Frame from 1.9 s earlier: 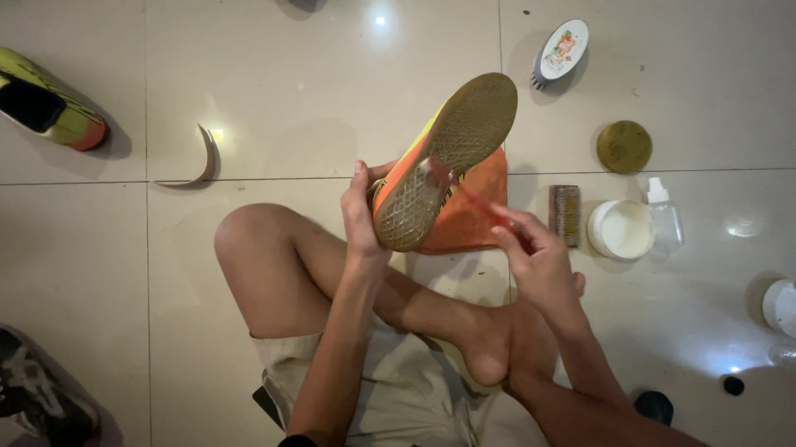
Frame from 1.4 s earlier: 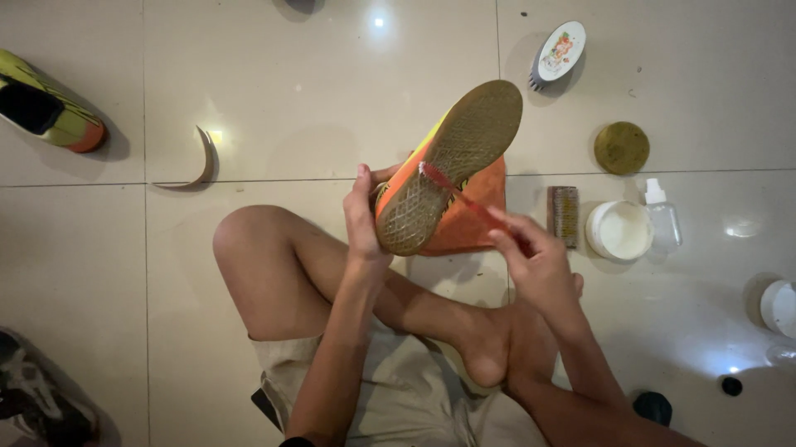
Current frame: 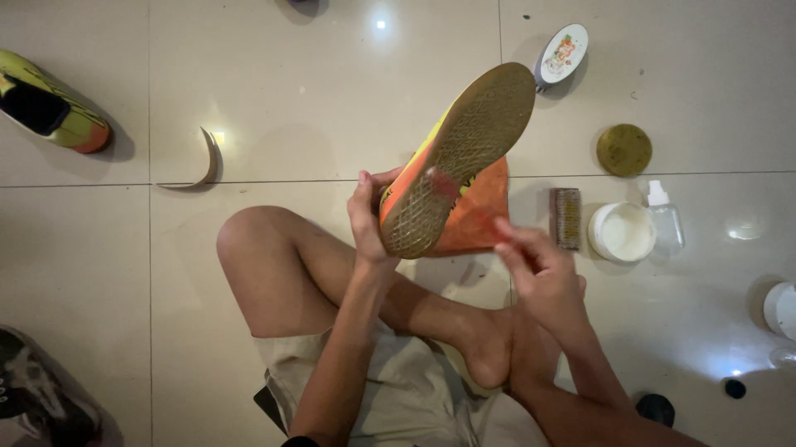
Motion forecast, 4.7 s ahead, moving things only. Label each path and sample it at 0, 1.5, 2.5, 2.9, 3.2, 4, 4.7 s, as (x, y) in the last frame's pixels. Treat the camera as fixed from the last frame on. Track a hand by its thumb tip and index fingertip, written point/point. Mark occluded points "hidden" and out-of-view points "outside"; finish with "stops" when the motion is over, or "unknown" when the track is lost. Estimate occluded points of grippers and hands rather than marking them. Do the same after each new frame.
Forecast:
red toothbrush: (485, 217) (462, 243) (468, 242) (461, 248) (461, 250) (459, 265) (465, 259)
right hand: (498, 241)/(498, 222) (478, 260)/(473, 244) (483, 253)/(474, 233) (480, 266)/(474, 249) (475, 266)/(468, 249) (478, 278)/(471, 267) (488, 271)/(481, 255)

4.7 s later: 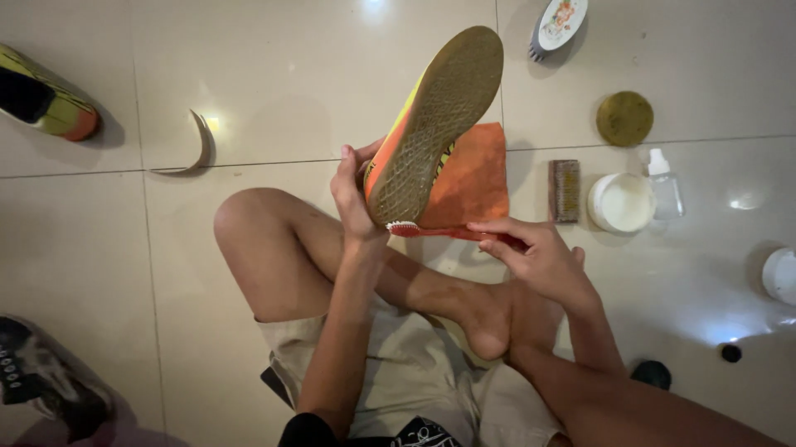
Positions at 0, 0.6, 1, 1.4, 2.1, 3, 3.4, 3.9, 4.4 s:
red toothbrush: (456, 232) (447, 236) (449, 233) (444, 235) (455, 211) (478, 186) (470, 197) (488, 184) (467, 208)
right hand: (480, 243)/(472, 227) (468, 248)/(462, 235) (473, 246)/(465, 229) (460, 249)/(455, 236) (470, 228)/(466, 212) (499, 212)/(492, 189) (494, 221)/(482, 199) (504, 209)/(500, 189) (487, 225)/(480, 212)

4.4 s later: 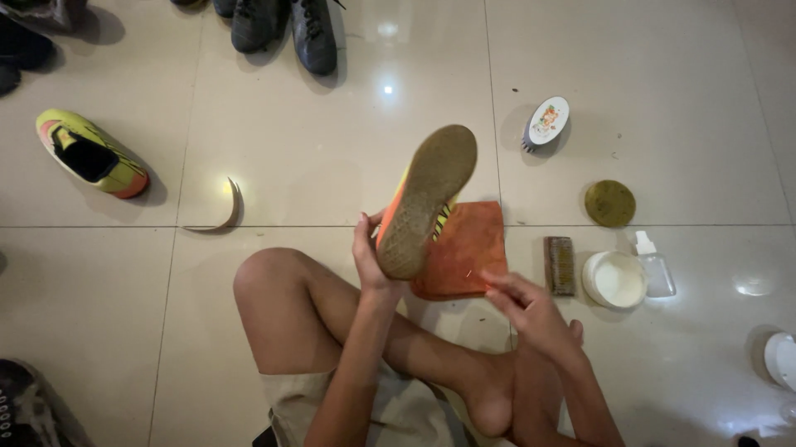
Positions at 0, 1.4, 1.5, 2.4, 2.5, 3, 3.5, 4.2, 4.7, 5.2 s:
yellow and orange futsal shoe: (425, 202) (431, 205) (427, 203) (429, 207) (428, 206) (429, 204) (430, 203) (440, 196) (450, 203) (455, 208)
red toothbrush: (468, 273) (459, 283) (455, 284) (455, 288) (456, 281) (457, 278) (462, 272) (474, 268) (491, 245) (487, 248)
left hand: (363, 212)/(392, 206) (366, 216)/(395, 210) (363, 214)/(391, 207) (364, 215)/(395, 210) (363, 215)/(394, 211) (364, 214)/(392, 209) (365, 214)/(394, 208) (369, 207)/(400, 200) (375, 209)/(409, 206) (376, 206)/(415, 206)
right hand: (486, 290)/(479, 277) (476, 302)/(471, 293) (476, 299)/(467, 287) (475, 309)/(468, 295) (476, 298)/(468, 281) (474, 292)/(466, 274) (481, 292)/(474, 276) (484, 285)/(481, 278) (505, 266)/(503, 247) (497, 268)/(494, 248)

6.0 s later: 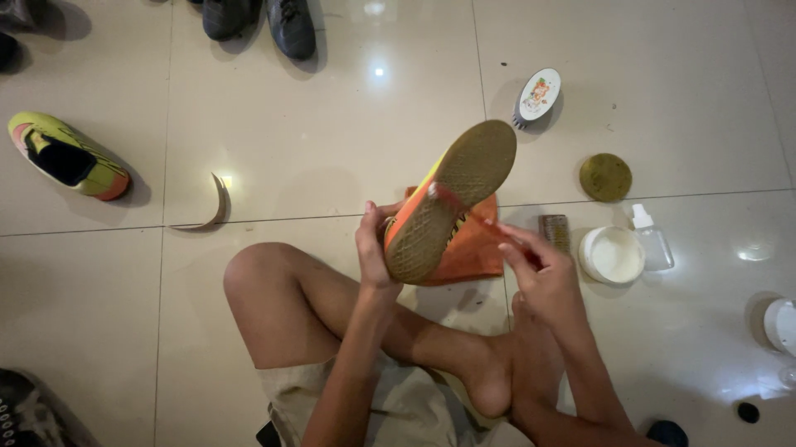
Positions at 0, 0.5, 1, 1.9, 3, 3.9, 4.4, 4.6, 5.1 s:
yellow and orange futsal shoe: (448, 201) (445, 199) (439, 196) (435, 193) (438, 194) (439, 195) (434, 193) (438, 193) (444, 197)
red toothbrush: (483, 222) (479, 228) (495, 221) (484, 226) (455, 264) (463, 259) (460, 257) (484, 230) (482, 225)
left hand: (371, 197)/(413, 195) (365, 202)/(404, 199) (359, 204)/(398, 198) (362, 203)/(392, 211) (364, 199)/(399, 196) (368, 202)/(403, 195) (362, 202)/(395, 195) (363, 202)/(399, 197) (370, 199)/(408, 196)
right hand: (499, 245)/(496, 223) (494, 253)/(492, 231) (511, 247)/(512, 227) (498, 249)/(497, 228) (471, 278)/(466, 264) (477, 278)/(470, 260) (474, 273)/(468, 261) (497, 248)/(494, 230) (501, 249)/(497, 229)

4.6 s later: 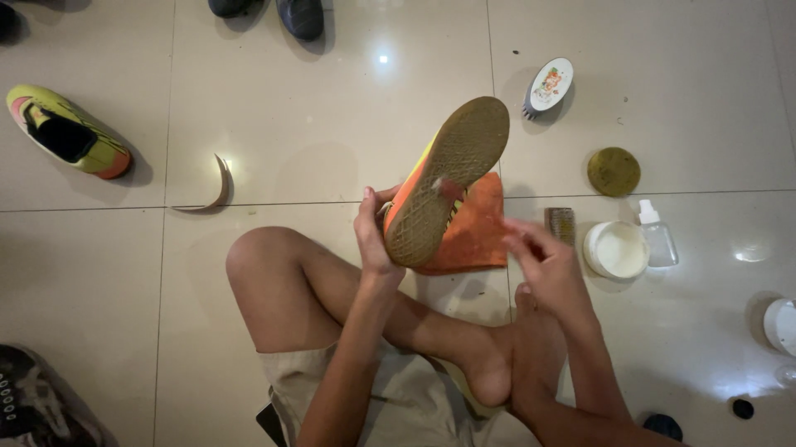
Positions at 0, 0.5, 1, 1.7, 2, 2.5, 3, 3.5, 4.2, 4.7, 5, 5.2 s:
yellow and orange futsal shoe: (445, 181) (452, 186) (452, 186) (450, 189) (452, 186) (444, 182) (431, 173) (438, 182) (444, 189) stops
red toothbrush: (490, 220) (489, 215) (485, 220) (468, 250) (503, 211) (502, 214) (543, 193) (538, 185) (466, 233) (471, 229) (506, 200) (472, 227)
left hand: (369, 188)/(405, 184) (376, 185)/(414, 183) (377, 185)/(417, 184) (372, 190)/(412, 187) (373, 187)/(414, 185) (366, 188)/(407, 186) (348, 190)/(385, 182) (357, 196)/(391, 191) (370, 194)/(405, 190) stops
right hand: (503, 239)/(501, 220) (507, 239)/(503, 220) (501, 242)/(499, 225) (488, 258)/(481, 243) (519, 238)/(516, 222) (518, 241)/(514, 224) (557, 222)/(562, 200) (550, 217)/(554, 196) (487, 251)/(480, 234) (491, 256)/(484, 230) (511, 230)/(512, 211) (487, 246)/(482, 229)

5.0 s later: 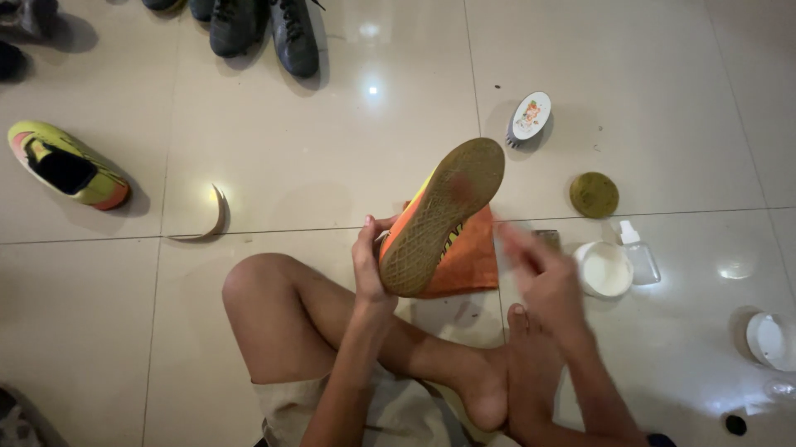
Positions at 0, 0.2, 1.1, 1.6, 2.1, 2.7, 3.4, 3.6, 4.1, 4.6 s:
yellow and orange futsal shoe: (440, 217) (438, 218) (450, 226) (452, 229) (451, 229) (446, 229) (430, 218) (425, 216) (431, 219) (434, 220)
red toothbrush: (495, 223) (464, 249) (524, 206) (532, 202) (500, 227) (503, 218) (491, 233) (457, 255) (460, 255) (472, 245)
left hand: (370, 215)/(404, 214) (368, 216)/(402, 214) (378, 216)/(412, 217) (382, 217)/(417, 220) (382, 218)/(416, 222) (379, 216)/(412, 219) (358, 215)/(392, 215) (355, 216)/(388, 214) (364, 217)/(395, 218) (367, 217)/(398, 218)
right hand: (502, 252)/(501, 234) (479, 267)/(474, 252) (530, 236)/(533, 213) (540, 234)/(546, 209) (511, 247)/(511, 228) (513, 245)/(514, 224) (494, 255)/(493, 240) (470, 281)/(467, 261) (465, 279)/(465, 256) (481, 272)/(474, 245)

